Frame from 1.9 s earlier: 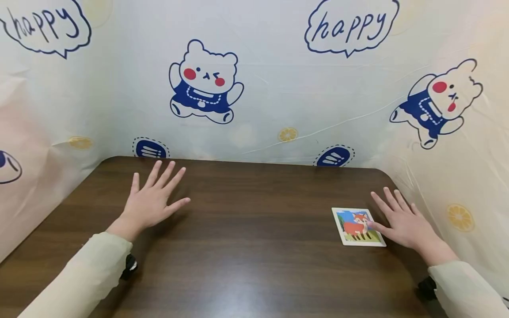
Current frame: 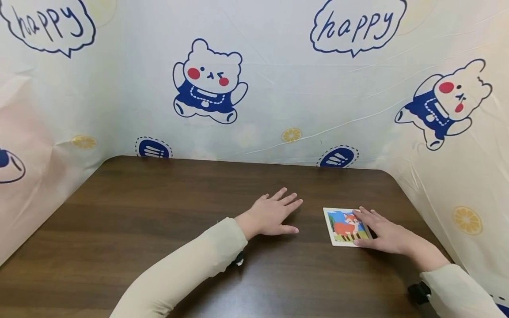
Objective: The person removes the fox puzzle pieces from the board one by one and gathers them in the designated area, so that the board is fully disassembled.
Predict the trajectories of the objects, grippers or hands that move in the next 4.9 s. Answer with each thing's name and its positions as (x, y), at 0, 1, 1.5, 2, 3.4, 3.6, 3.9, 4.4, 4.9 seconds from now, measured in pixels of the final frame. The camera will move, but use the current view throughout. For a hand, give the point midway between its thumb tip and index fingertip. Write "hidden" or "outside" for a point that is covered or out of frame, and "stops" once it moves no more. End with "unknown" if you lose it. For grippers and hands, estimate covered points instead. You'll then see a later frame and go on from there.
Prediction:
fox puzzle board: (348, 227) (318, 223) (307, 222) (297, 222) (263, 231) (259, 232) (253, 233) stops
blue and green puzzle piece: (334, 216) (307, 213) (295, 211) (285, 211) (252, 219) (248, 220) (242, 220) stops
blue puzzle piece with fox ear: (345, 216) (317, 213) (306, 211) (296, 211) (263, 219) (260, 220) (253, 221) (250, 222) (248, 222)
orange fox head puzzle piece: (355, 217) (325, 214) (315, 213) (305, 213) (273, 220) (270, 221) (265, 222) (261, 224) (261, 223)
left hand: (294, 215) (299, 220) (284, 219) (273, 220) (239, 230) (235, 230) (229, 230) (224, 233) (225, 233)
right hand: (347, 228) (315, 223) (304, 221) (295, 221) (270, 232) (268, 233) (261, 234) (258, 235) (245, 223)

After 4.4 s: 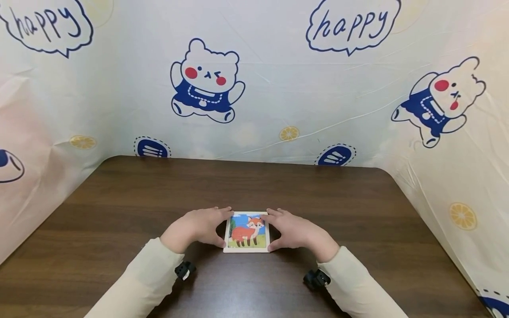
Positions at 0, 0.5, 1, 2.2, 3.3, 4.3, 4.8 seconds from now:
right hand: (256, 233) (242, 222) (232, 222) (226, 223) (226, 223) (226, 219) (226, 217)

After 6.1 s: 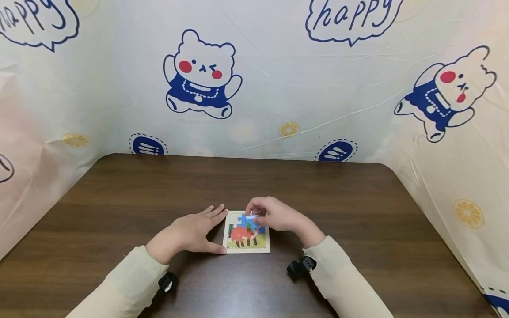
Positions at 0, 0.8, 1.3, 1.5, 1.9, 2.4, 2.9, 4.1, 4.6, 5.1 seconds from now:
blue and green puzzle piece: (252, 223) (279, 210) (291, 209) (291, 211) (290, 213) stops
right hand: (242, 219) (270, 207) (281, 205) (282, 208) (281, 210) (283, 208) (280, 207) (232, 219) (234, 222) (234, 223)

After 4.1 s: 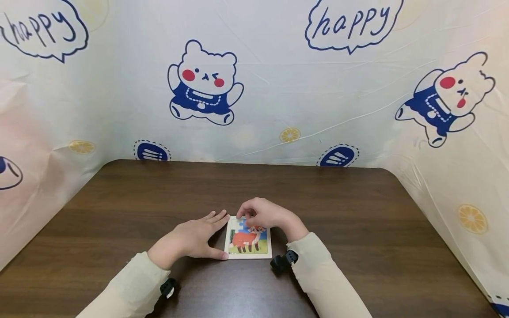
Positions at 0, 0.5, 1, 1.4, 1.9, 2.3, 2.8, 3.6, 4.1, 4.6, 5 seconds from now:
blue puzzle piece with fox ear: (246, 223) (246, 223) (246, 223) (247, 223) (248, 223) (252, 223) (264, 222) (293, 218) (303, 218) (310, 219) (309, 219)
right hand: (234, 223) (236, 227) (236, 228) (237, 223) (238, 222) (244, 221) (258, 220) (285, 215) (296, 215) (302, 216) (302, 216)

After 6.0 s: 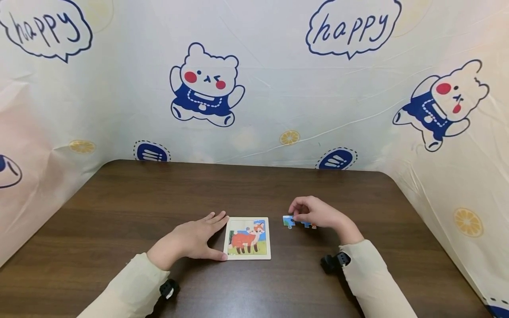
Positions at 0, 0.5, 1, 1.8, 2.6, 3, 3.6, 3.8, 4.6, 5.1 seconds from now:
orange fox head puzzle piece: (259, 226) (259, 226) (259, 226) (259, 226) (260, 224) (259, 223) (259, 224) (259, 224) (266, 224) (279, 226)
right hand: (286, 216) (272, 219) (259, 222) (246, 228) (248, 231) (247, 229) (248, 222) (248, 222) (256, 221) (268, 222)

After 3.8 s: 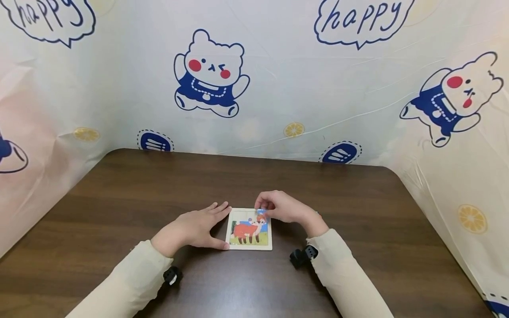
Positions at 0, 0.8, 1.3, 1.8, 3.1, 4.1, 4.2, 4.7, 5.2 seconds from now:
orange fox head puzzle piece: (262, 216) (269, 217) (282, 218) (294, 218) (322, 217) (336, 217) stops
right hand: (251, 214) (258, 214) (270, 215) (283, 213) (316, 213) (326, 214) (326, 214) (327, 213) (308, 211)

